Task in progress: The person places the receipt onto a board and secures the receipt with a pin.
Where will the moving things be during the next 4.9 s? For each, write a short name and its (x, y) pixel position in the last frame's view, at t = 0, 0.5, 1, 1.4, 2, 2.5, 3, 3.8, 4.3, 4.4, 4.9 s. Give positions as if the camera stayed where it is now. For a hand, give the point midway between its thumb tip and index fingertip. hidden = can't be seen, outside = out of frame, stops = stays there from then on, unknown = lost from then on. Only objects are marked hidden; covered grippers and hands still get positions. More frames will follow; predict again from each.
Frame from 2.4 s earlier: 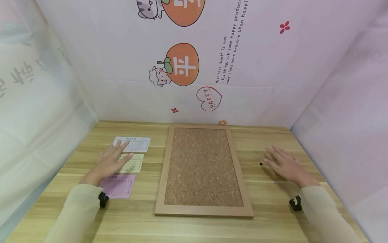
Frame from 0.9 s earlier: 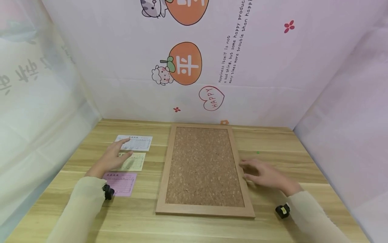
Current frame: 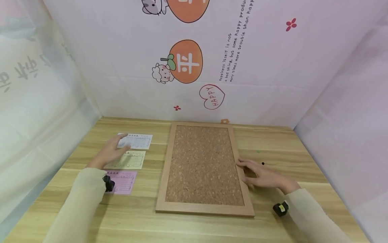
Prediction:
white paper receipt: (133, 141) (133, 141) (133, 141) (133, 141) (133, 141) (134, 140) (133, 140) (136, 137) (137, 133) stops
left hand: (132, 140) (131, 137) (128, 136) (126, 135) (124, 145) (125, 141) (123, 139) (122, 132) (123, 127) stops

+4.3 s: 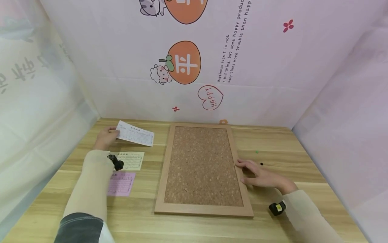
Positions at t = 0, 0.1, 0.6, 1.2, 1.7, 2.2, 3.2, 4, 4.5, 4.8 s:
white paper receipt: (135, 134) (135, 134) (137, 134) (141, 132) (148, 131) (159, 131) (175, 132) (186, 133) (191, 134) (193, 135)
left hand: (121, 128) (122, 128) (124, 128) (128, 129) (135, 130) (143, 129) (161, 131) (172, 131) (177, 132) (179, 132)
right hand: (242, 172) (242, 172) (242, 172) (243, 172) (243, 172) (241, 171) (239, 159) (226, 144) (219, 138) (218, 137)

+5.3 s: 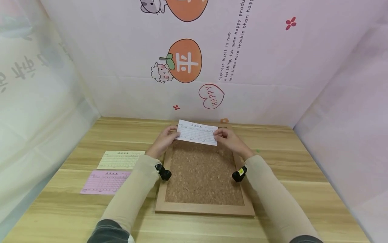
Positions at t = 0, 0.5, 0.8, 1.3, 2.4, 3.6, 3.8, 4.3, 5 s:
white paper receipt: (198, 133) (201, 134) (203, 137) (203, 140) stops
left hand: (183, 131) (186, 132) (189, 135) (191, 139) stops
right hand: (217, 136) (221, 137) (223, 140) stops

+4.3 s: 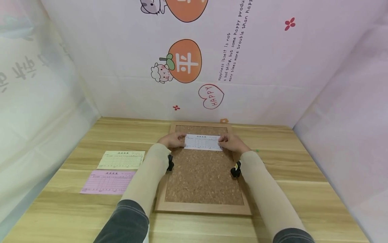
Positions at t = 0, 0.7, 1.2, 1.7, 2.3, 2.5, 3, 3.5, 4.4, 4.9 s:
right hand: (223, 143) (223, 143) (224, 141) (225, 140) (244, 141) (251, 143) (264, 146) (262, 149) stops

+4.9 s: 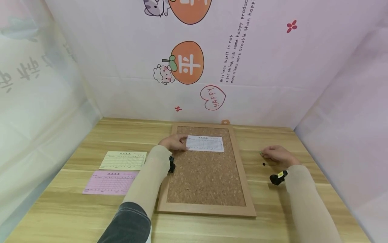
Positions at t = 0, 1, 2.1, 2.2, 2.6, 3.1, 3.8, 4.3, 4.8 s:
green push pin: (261, 153) (260, 153) (249, 143) (246, 143) (240, 141) (227, 140) (213, 139) (207, 139) (205, 138)
right hand: (265, 152) (264, 153) (253, 144) (251, 143) (244, 142) (232, 138) (217, 137) (211, 136) (208, 135)

